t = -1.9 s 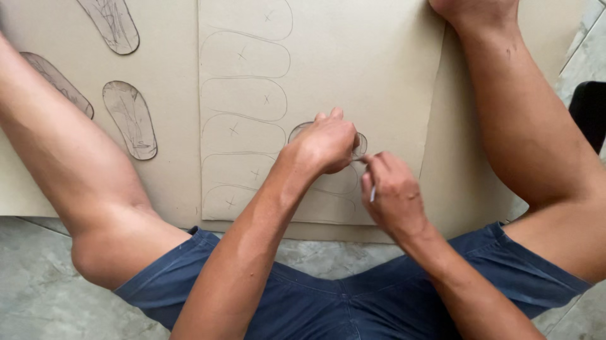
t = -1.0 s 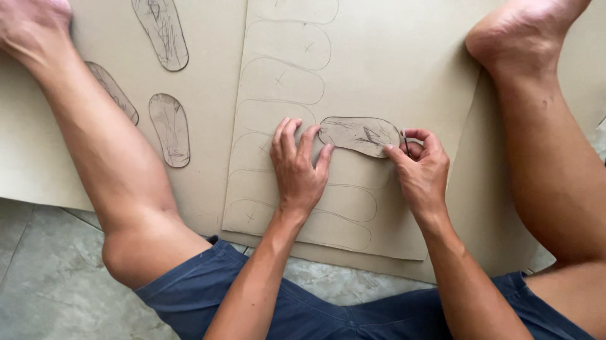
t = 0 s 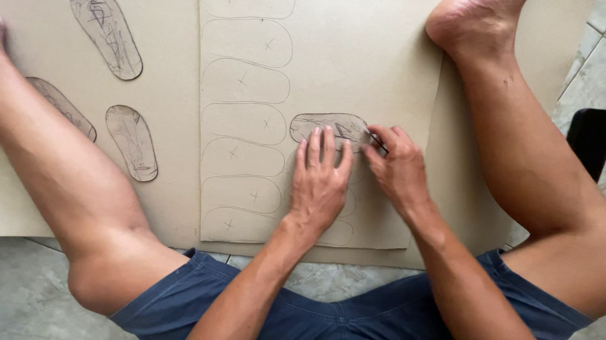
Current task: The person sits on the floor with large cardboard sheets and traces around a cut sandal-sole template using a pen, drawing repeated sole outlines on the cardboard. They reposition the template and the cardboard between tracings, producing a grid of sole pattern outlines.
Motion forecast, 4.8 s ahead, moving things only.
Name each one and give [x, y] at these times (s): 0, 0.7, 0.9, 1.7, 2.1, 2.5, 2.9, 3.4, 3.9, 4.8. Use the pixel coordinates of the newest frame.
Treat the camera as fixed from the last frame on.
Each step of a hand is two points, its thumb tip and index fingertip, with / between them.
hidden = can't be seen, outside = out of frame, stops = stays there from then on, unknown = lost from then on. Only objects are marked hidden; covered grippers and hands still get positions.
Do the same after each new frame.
small cardboard sole template: [329, 131] [331, 139] [332, 141] [330, 141] [329, 142] [341, 144] [335, 108] [331, 105] [330, 107] hidden
thin pen: [377, 141] [275, 116] [314, 108] [292, 158] [355, 190] [370, 146] [382, 109] [386, 119] [380, 117] [273, 82]
left hand: [334, 167]/[343, 140] [340, 180]/[353, 149] [343, 181]/[354, 144] [348, 172]/[346, 167] [341, 154]/[349, 157] [322, 139]/[330, 131] [289, 112]/[277, 95] [301, 122]/[288, 106] [302, 123]/[295, 104] [348, 153]/[356, 119]
right hand: [363, 144]/[368, 126] [287, 123]/[306, 132] [309, 115]/[310, 123] [290, 189]/[289, 156] [352, 182]/[351, 170] [379, 140]/[367, 130] [361, 113]/[372, 104] [362, 125]/[375, 103] [361, 126]/[374, 105] [288, 89]/[303, 101]

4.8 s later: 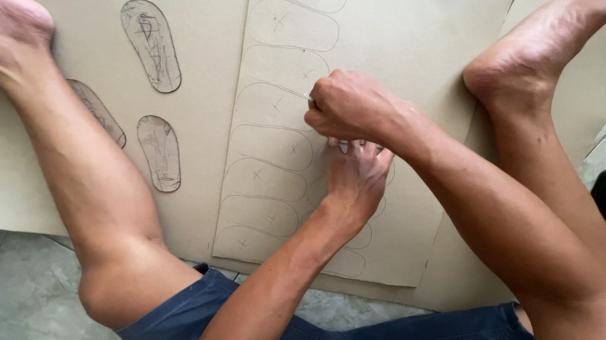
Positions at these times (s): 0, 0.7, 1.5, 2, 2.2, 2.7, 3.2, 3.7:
small cardboard sole template: hidden [362, 127] [365, 127] [362, 132] [328, 153] [245, 183] [248, 196] [246, 189]
thin pen: [311, 99] [367, 212] [419, 171] [433, 208] [403, 235] [385, 234] [391, 220] [366, 226]
left hand: [373, 175]/[386, 143] [382, 158]/[388, 151] [373, 136]/[380, 142] [348, 144]/[356, 109] [325, 151]/[310, 152] [236, 188]/[224, 186] [237, 199]/[232, 203] [235, 195]/[231, 196]
right hand: [326, 108]/[338, 121] [353, 203]/[346, 186] [417, 156]/[412, 145] [413, 195]/[402, 194] [378, 228]/[371, 217] [359, 232]/[357, 224] [364, 221]/[363, 211] [354, 221]/[356, 222]

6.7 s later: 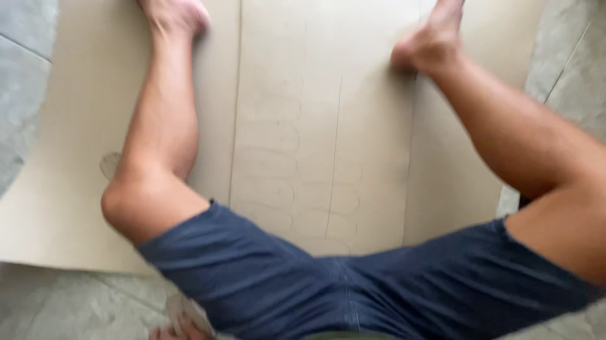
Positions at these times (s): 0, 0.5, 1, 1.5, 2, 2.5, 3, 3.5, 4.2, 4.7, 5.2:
small cardboard sole template: hidden [289, 191] [333, 153] stops
thin pen: hidden hidden [366, 149] [370, 151] [370, 155] [371, 152] [368, 154] [339, 127] [348, 127] [324, 198] hidden
left hand: [163, 187]/[145, 175] [291, 182]/[287, 186] [311, 164]/[298, 150] [313, 161]/[303, 151] [313, 159]/[299, 148] [313, 158]/[302, 146] [329, 162]/[333, 148] [341, 178]/[346, 156] [345, 172]/[349, 147] [349, 170]/[353, 164] [346, 158]/[351, 159]
right hand: outside [409, 164]/[402, 150] [349, 149]/[356, 141] [355, 162]/[365, 142] [355, 166]/[366, 144] [356, 165]/[365, 144] [357, 163]/[364, 145] [327, 131]/[319, 132] [343, 126]/[340, 129] [319, 200]/[315, 177] [302, 192]/[300, 175]

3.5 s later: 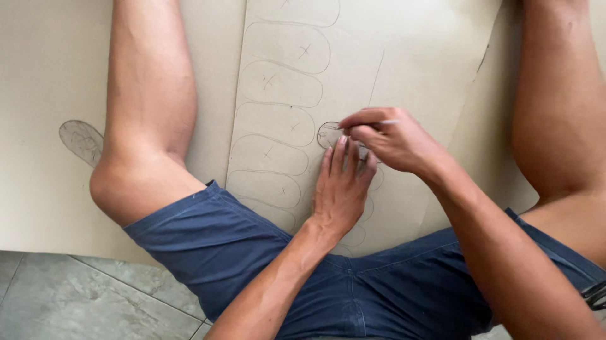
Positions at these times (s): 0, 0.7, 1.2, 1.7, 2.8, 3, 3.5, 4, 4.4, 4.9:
small cardboard sole template: [352, 140] [351, 138] [356, 140] [355, 141] [350, 139] [365, 102] [363, 106] [363, 106] [363, 105] [358, 114]
thin pen: [371, 124] [380, 122] [336, 203] hidden [397, 172] [409, 110] [412, 122] [407, 119] [379, 103] [339, 80]
left hand: [359, 180]/[370, 155] [364, 173]/[375, 143] [371, 173]/[375, 164] [369, 156]/[374, 156] [350, 121]/[359, 117] [326, 112]/[316, 89] [333, 121]/[324, 103] [334, 121]/[322, 100] [370, 149]/[383, 117] [372, 152]/[383, 125]
right hand: [354, 128]/[343, 125] [375, 122]/[368, 122] [329, 203]/[329, 175] [310, 190]/[311, 170] [383, 140]/[377, 134] [393, 113]/[396, 109] [392, 119]/[404, 109] [392, 118]/[404, 106] [408, 99]/[410, 107] [333, 90]/[326, 96]

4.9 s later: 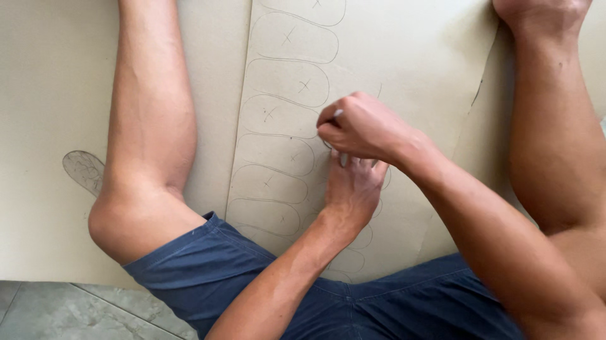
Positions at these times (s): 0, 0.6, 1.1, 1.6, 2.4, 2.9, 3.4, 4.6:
small cardboard sole template: [356, 143] [361, 137] [361, 138] [363, 139] [351, 132] [368, 110] [370, 109] hidden
thin pen: [336, 114] [420, 137] [328, 158] [362, 197] [408, 144] [428, 116] [423, 118] [347, 80]
left hand: [370, 180]/[380, 154] [375, 170]/[390, 139] [380, 172]/[384, 161] [374, 151]/[393, 150] [351, 112]/[351, 123] [337, 119]/[328, 101] [340, 118]/[331, 104] [373, 150]/[389, 124]
right hand: [331, 124]/[324, 129] [413, 136]/[404, 134] [328, 195]/[324, 165] [363, 187]/[364, 175] [382, 142]/[376, 134] [402, 113]/[404, 108] [397, 125]/[410, 105] [340, 91]/[332, 99]

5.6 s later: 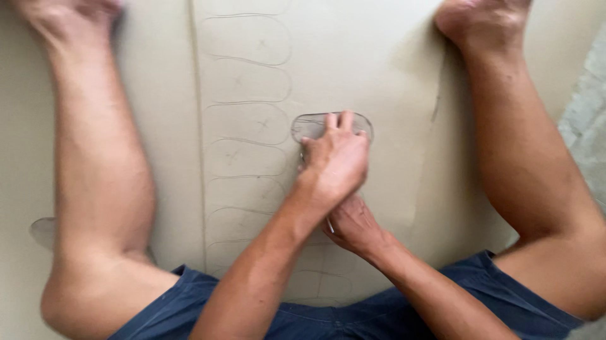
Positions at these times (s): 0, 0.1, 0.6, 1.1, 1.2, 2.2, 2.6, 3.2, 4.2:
small cardboard sole template: [332, 129] [332, 131] [333, 131] [341, 140] [341, 144] [335, 93] stops
thin pen: [321, 202] [299, 153] [338, 187] [409, 125] [384, 124] [395, 93] [391, 96] [354, 60] [368, 161]
left hand: [354, 163]/[357, 149] [356, 166]/[357, 149] [343, 137]/[356, 139] [325, 136]/[333, 133] [328, 127]/[335, 130] [304, 112]/[292, 95] [303, 113]/[293, 95] [346, 134]/[351, 99] [356, 127]/[361, 115]
right hand: [317, 205]/[314, 176] [301, 193]/[299, 159] [336, 178]/[336, 164] [391, 135]/[377, 129] [374, 135]/[362, 128] [369, 102]/[379, 91] [367, 103]/[378, 93] [336, 60]/[321, 63] [350, 155]/[339, 151]

